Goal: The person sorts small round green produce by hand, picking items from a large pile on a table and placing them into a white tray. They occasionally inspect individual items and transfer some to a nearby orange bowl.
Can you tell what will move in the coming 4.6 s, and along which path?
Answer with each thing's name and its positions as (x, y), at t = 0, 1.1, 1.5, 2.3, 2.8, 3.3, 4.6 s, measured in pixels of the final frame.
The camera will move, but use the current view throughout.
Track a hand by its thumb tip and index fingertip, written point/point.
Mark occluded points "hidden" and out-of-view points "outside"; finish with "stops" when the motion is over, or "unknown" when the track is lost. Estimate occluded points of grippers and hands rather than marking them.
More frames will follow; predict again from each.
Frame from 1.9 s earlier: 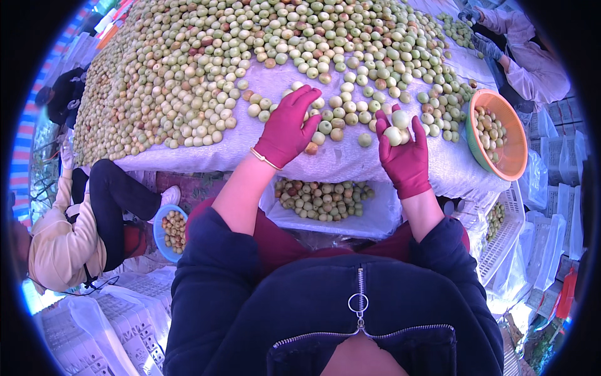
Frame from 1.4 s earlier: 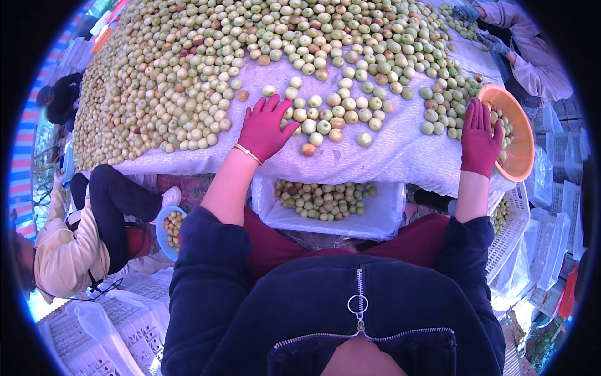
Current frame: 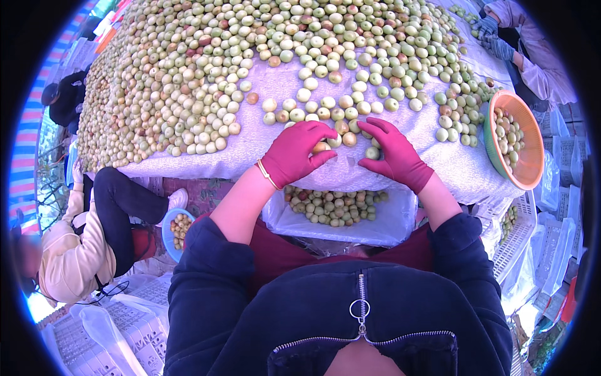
bunch of green and reddish plums: (344, 143) (339, 187) hidden hidden hidden hidden hidden
left hand: (331, 152)/(331, 133) (334, 171)/(342, 155) (334, 93)/(329, 63) (310, 31)/(290, 18) (334, 96)/(344, 74) (270, 67)/(265, 51) (295, 31)/(295, 30)
right hand: (363, 163)/(360, 125) (365, 185)/(353, 165) (377, 138)/(377, 120) (379, 135)/(377, 120) stops

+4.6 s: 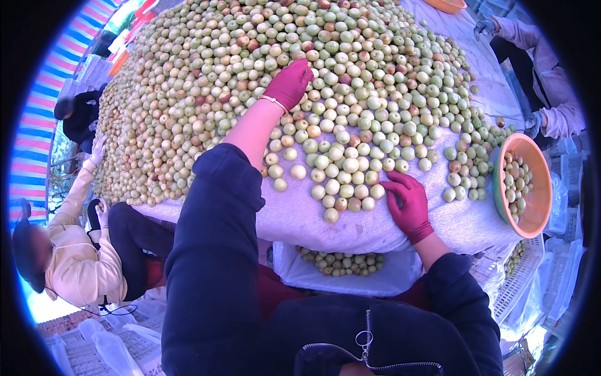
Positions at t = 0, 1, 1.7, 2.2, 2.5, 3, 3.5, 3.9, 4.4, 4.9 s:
handful of yellowish plums: hidden hidden hidden hidden hidden (361, 194) (358, 177) (356, 165) hidden hidden
left hand: (303, 80)/(304, 79) (324, 84)/(320, 83) (327, 116)/(325, 113) (342, 227)/(343, 218) (360, 240)/(363, 217) (359, 245)/(365, 223) (350, 274)/(365, 270) (257, 170)/(258, 162) (264, 164)/(260, 161) (381, 275)/(395, 246)
right hand: (390, 193)/(386, 184) (389, 193)/(386, 184) (390, 190)/(386, 181) (378, 200)/(376, 177) (349, 227)/(346, 203) (352, 193)/(350, 168) (302, 149)/(291, 145) (346, 172)/(343, 155) (545, 258)/(556, 241) (390, 250)/(385, 229)

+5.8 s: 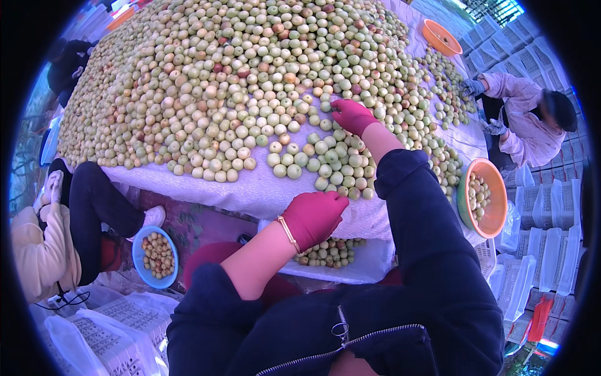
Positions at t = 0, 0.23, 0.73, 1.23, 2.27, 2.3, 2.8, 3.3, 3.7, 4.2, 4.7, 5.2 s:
left hand: (336, 222)/(342, 205) (333, 219)/(339, 203) (332, 221)/(337, 206) (332, 226)/(336, 211) (327, 220)/(336, 204) (328, 221)/(336, 204) (328, 224)/(333, 209) (334, 227)/(339, 213) (351, 215)/(370, 203) (349, 224)/(367, 211) stops
right hand: (333, 113)/(332, 107) (318, 117)/(323, 110) (319, 133)/(322, 127) (336, 87)/(333, 69) (351, 94)/(346, 81) (350, 100)/(344, 87) (468, 182)/(466, 184) (451, 184)/(456, 166) (284, 132)/(288, 109) (341, 110)/(331, 105) (327, 113)/(319, 110) (313, 99)/(309, 91)

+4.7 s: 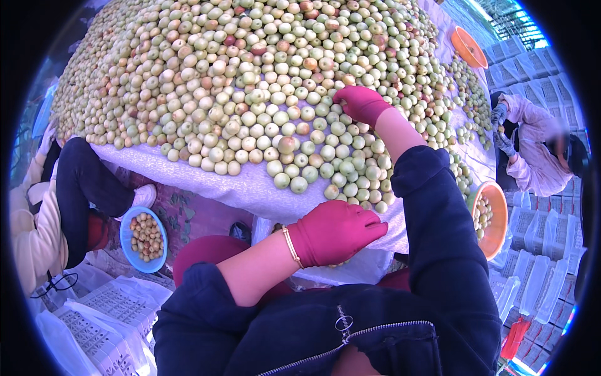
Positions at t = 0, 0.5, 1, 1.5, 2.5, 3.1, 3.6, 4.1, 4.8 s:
handful of yellow-red plums: hidden hidden (358, 88) (367, 169) (487, 233) hidden hidden hidden hidden
left hand: (358, 241)/(381, 230) (362, 241)/(378, 233) (364, 233)/(376, 225) (359, 178)/(359, 142) (340, 203)/(355, 187) (325, 195)/(338, 171) (334, 203)/(352, 183) (332, 209)/(346, 196) (335, 215)/(352, 201)
right hand: (345, 107)/(336, 102) (333, 89)/(329, 80) (349, 90)/(350, 84) (377, 146)/(349, 145) (495, 237)/(493, 226) (345, 189)/(353, 159) (328, 113)/(323, 102) (310, 112)/(308, 106) (419, 107)/(414, 99)

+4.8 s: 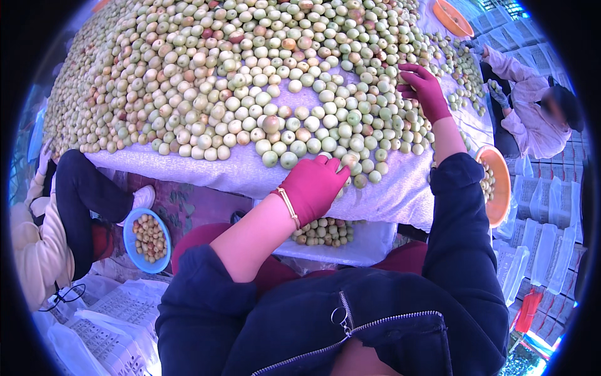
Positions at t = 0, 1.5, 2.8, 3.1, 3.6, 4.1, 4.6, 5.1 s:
bunch of green plums: hidden (352, 170) (342, 187) (340, 213) hidden hidden hidden hidden
left hand: (330, 188)/(345, 172) (324, 192)/(336, 181) (309, 217)/(331, 203) (315, 184)/(326, 171) (288, 146)/(300, 119) (298, 162)/(301, 148) (341, 181)/(347, 164) (319, 140)/(324, 117)
right hand: (404, 74)/(398, 67) (415, 110)/(416, 104) (352, 197)/(344, 171) (387, 180)/(394, 153) (364, 209)/(359, 182) (379, 195)/(372, 178) (377, 185)/(376, 158) (373, 187)/(372, 164)

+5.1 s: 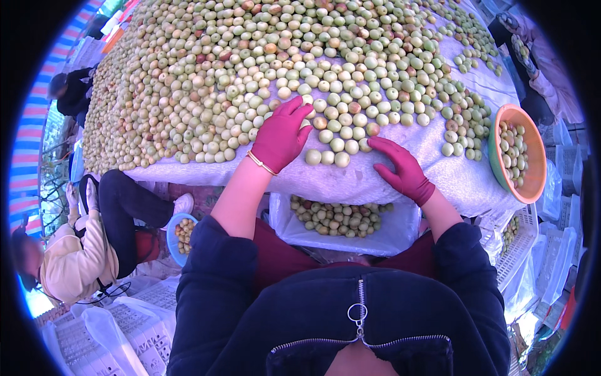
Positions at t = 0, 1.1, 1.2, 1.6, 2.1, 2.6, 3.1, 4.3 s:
pale green plum: hidden hidden hidden hidden (370, 144) (389, 154) (390, 153) (393, 159)
left hand: (311, 128)/(311, 106) (337, 125)/(348, 111) (325, 83)/(333, 73) (325, 80)/(324, 71) (377, 159)/(372, 134) (343, 117)/(351, 107) (303, 117)/(301, 123) (361, 154)/(362, 139)
right hand: (378, 167)/(370, 142) (377, 165)/(370, 147) (377, 165)/(369, 148) (378, 164)/(370, 148) (374, 164)/(379, 131) (379, 155)/(380, 144) (380, 154)/(381, 145) (391, 145)/(380, 141)

